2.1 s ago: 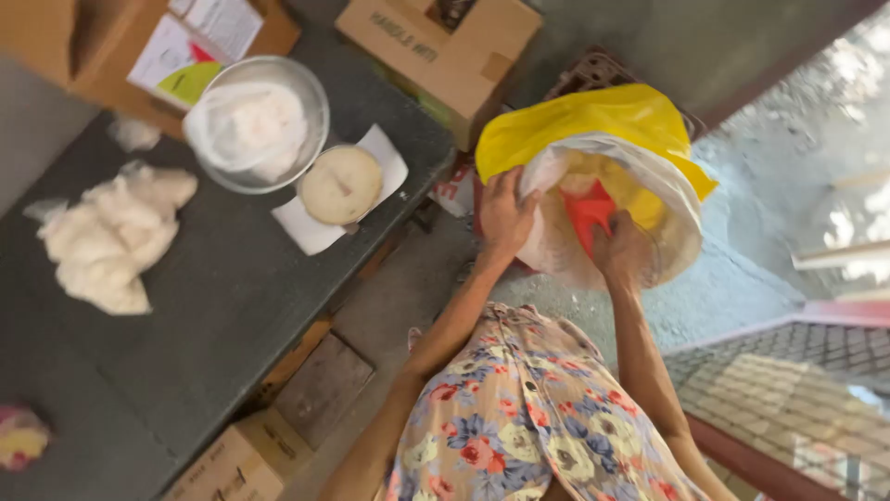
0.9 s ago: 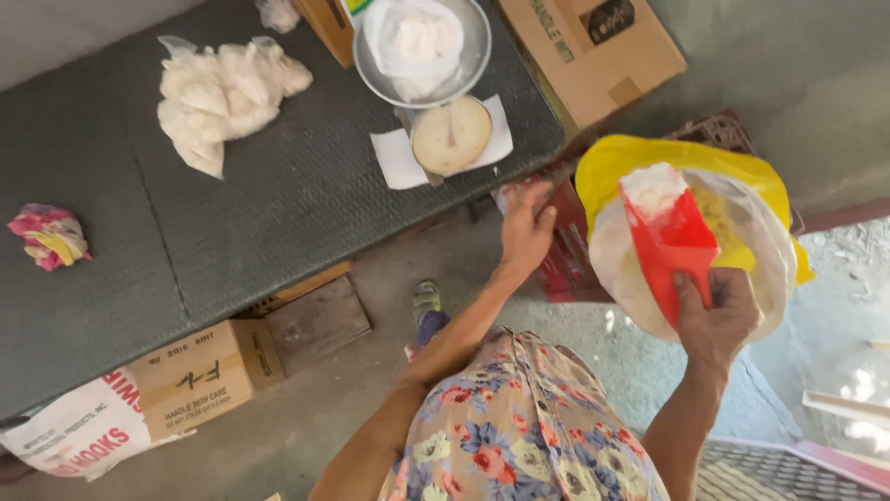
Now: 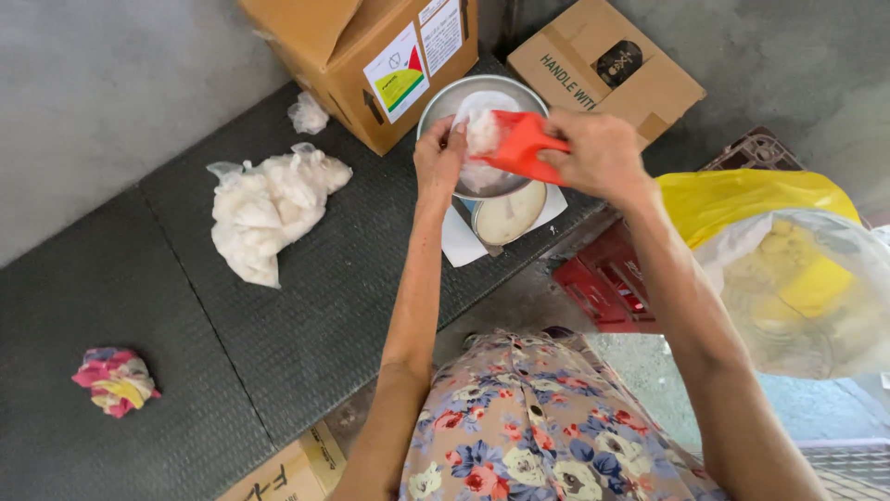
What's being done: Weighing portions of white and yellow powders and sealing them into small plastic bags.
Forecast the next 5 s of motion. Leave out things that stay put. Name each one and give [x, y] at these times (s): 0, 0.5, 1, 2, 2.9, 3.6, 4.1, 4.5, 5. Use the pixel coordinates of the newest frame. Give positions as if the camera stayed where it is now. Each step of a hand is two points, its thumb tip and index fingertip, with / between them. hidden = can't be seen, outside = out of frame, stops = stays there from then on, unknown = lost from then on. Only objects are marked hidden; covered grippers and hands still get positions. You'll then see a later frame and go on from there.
red plastic scoop: [520, 145] [503, 134] [534, 121] [834, 330] [758, 294] stops
small plastic bag of white powder: [480, 139] [468, 142] [474, 142] [510, 139] [510, 139] [463, 126] [476, 117] [469, 99] [474, 96]
left hand: [461, 126]/[460, 119] [450, 120]/[457, 112] [450, 126]/[445, 109] [596, 233]/[580, 210] [644, 295]/[653, 292] [464, 173]/[433, 151] [441, 117]/[436, 113] [415, 87]/[412, 82] [406, 81]/[398, 76]
right hand: [540, 153]/[551, 127] [525, 136]/[518, 118] [555, 135]/[562, 113] [888, 357]/outside [747, 307]/[743, 285] [483, 99]/[484, 68] [494, 65]/[495, 63] [507, 41]/[511, 34] outside

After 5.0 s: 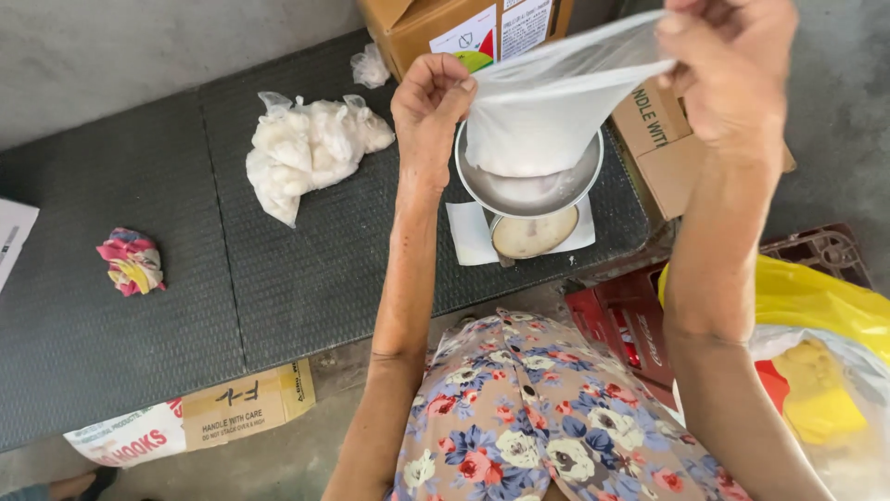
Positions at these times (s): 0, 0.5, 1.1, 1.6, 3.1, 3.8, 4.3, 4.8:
small plastic bag of white powder: [537, 118] [554, 129] [543, 124] [525, 125] [608, 421] [445, 371] [409, 311] [376, 254]
left hand: [470, 84]/[463, 76] [521, 89]/[516, 76] [522, 178]/[504, 91] [540, 145]/[531, 123] [599, 449]/[597, 414] [447, 353]/[443, 349] [408, 305]/[411, 293] [376, 246]/[375, 243]
right hand: [666, 21]/[673, 3] [545, 197]/[554, 126] [537, 126]/[542, 97] [516, 78]/[523, 51] [732, 367]/[746, 371] [463, 374]/[436, 336] [421, 260]/[416, 269] [405, 259]/[397, 268]

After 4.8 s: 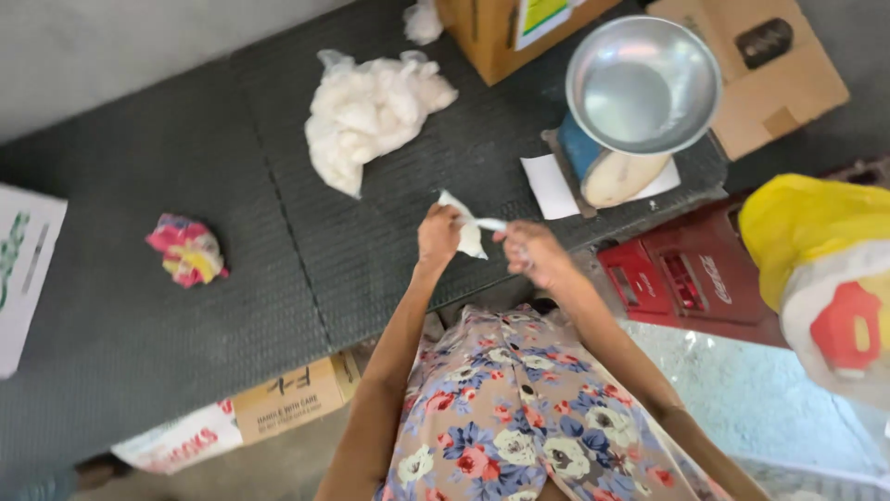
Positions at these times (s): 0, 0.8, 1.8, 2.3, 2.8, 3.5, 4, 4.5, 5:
small plastic bag of white powder: [466, 230] [493, 235] [496, 217] [493, 212] [495, 191] [495, 191] [482, 196] [473, 199] [481, 196]
left hand: [462, 222]/[460, 219] [490, 215]/[490, 209] [472, 215]/[481, 210] [476, 213]/[482, 208] [488, 217]/[493, 210] [492, 217]/[490, 211] [479, 211]/[478, 208] stops
right hand: [510, 229]/[501, 239] [522, 190]/[518, 200] [531, 189]/[528, 190] [498, 191]/[506, 187] [500, 228]/[499, 216] [498, 215]/[502, 211] [488, 203]/[490, 197] [487, 204]/[484, 203] [484, 209]/[486, 206]

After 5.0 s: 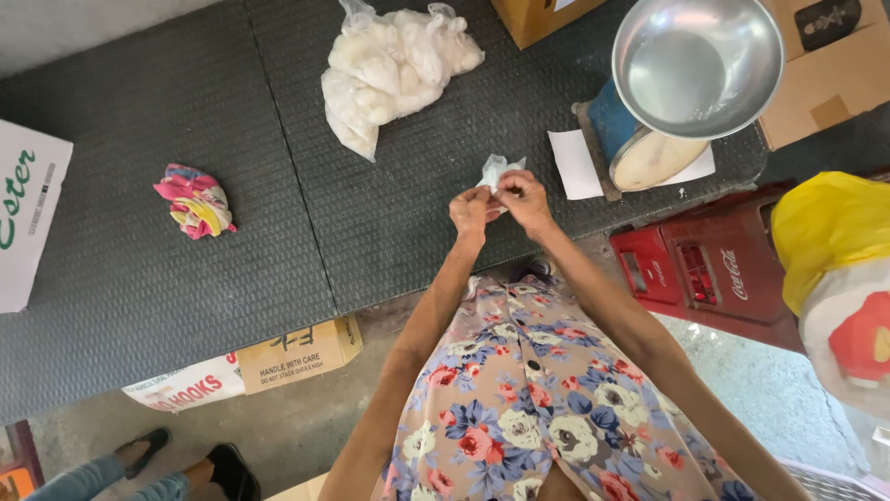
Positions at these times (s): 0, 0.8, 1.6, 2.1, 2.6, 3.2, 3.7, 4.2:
small plastic bag of white powder: [496, 175] [501, 175] [501, 192] [413, 109] [354, 21] [354, 18] hidden hidden
empty clear plastic bag: outside outside outside outside outside [448, 9] [477, 85] [565, 201]
left hand: [486, 187]/[491, 187] [493, 192]/[490, 190] [506, 199]/[492, 192] [402, 110]/[382, 91] [357, 56]/[328, 5] [357, 62]/[329, 14] [420, 68]/[403, 45] [555, 182]/[561, 168]
right hand: [499, 190]/[502, 187] [509, 195]/[513, 205] [499, 215]/[498, 202] [415, 108]/[416, 109] outside outside [467, 66]/[484, 35] [632, 247]/[635, 233]

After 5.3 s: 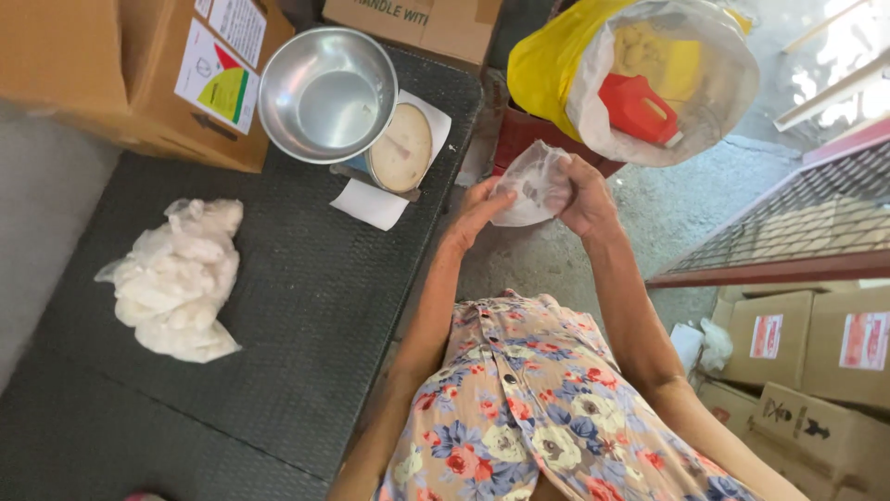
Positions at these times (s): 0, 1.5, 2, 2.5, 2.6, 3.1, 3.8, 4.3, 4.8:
red plastic scoop: [640, 110] [640, 110] [640, 110] [640, 110] [640, 110] [640, 110] [644, 93] [700, 41] [676, 41]
empty clear plastic bag: [533, 185] [580, 182] [570, 171] [591, 183] [586, 179] [540, 144] outside outside outside
yellow sack with white lining: [640, 81] [640, 81] [640, 81] [640, 81] [640, 81] [640, 81] [632, 96] [638, 96] [653, 93]
left hand: [512, 196]/[515, 182] [569, 169]/[568, 163] [543, 141]/[548, 133] [569, 178]/[574, 167] [566, 161]/[566, 146] [560, 128]/[545, 120] [700, 15]/outside outside outside
right hand: [568, 158]/[558, 160] [643, 155]/[623, 152] [593, 191]/[598, 190] [657, 155]/[652, 143] [655, 161]/[657, 145] [689, 138]/[691, 122] [678, 93]/[700, 61] [729, 28]/[747, 8] [703, 30]/[705, 13]

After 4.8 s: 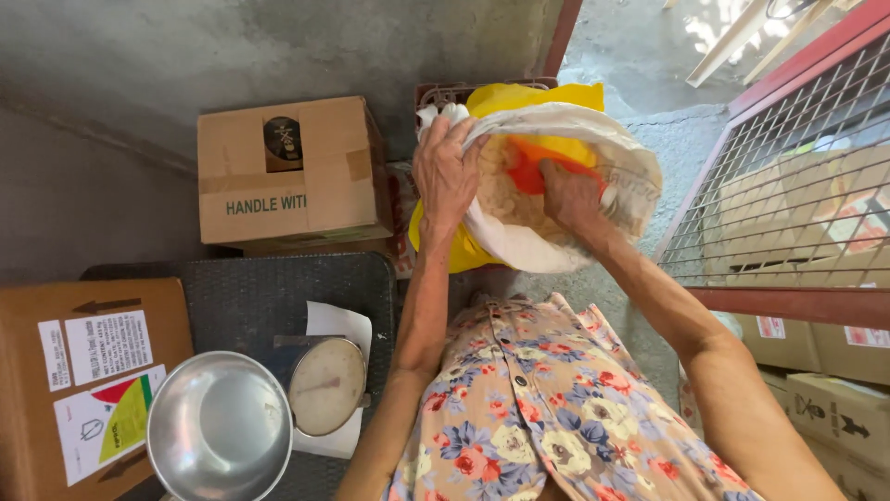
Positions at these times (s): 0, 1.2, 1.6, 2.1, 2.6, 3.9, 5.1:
red plastic scoop: [534, 167] [558, 185] [545, 203] [546, 204] hidden hidden [588, 232]
empty clear plastic bag: [437, 118] [446, 162] [454, 166] [467, 171] [540, 176] [521, 172] [452, 246]
yellow sack with white lining: [540, 178] [543, 184] [540, 188] [543, 191] [556, 190] [552, 194] [569, 215]
left hand: [486, 136]/[471, 117] [501, 163]/[481, 148] [512, 165]/[492, 151] [528, 171]/[511, 155] [611, 209]/[601, 185] [583, 193]/[573, 167] [450, 246]/[439, 234]
right hand: [553, 184]/[547, 172] [591, 189]/[586, 184] [569, 216]/[580, 203] [573, 224]/[579, 208] [561, 209]/[567, 199] [541, 211]/[553, 195] [631, 272]/[648, 260]

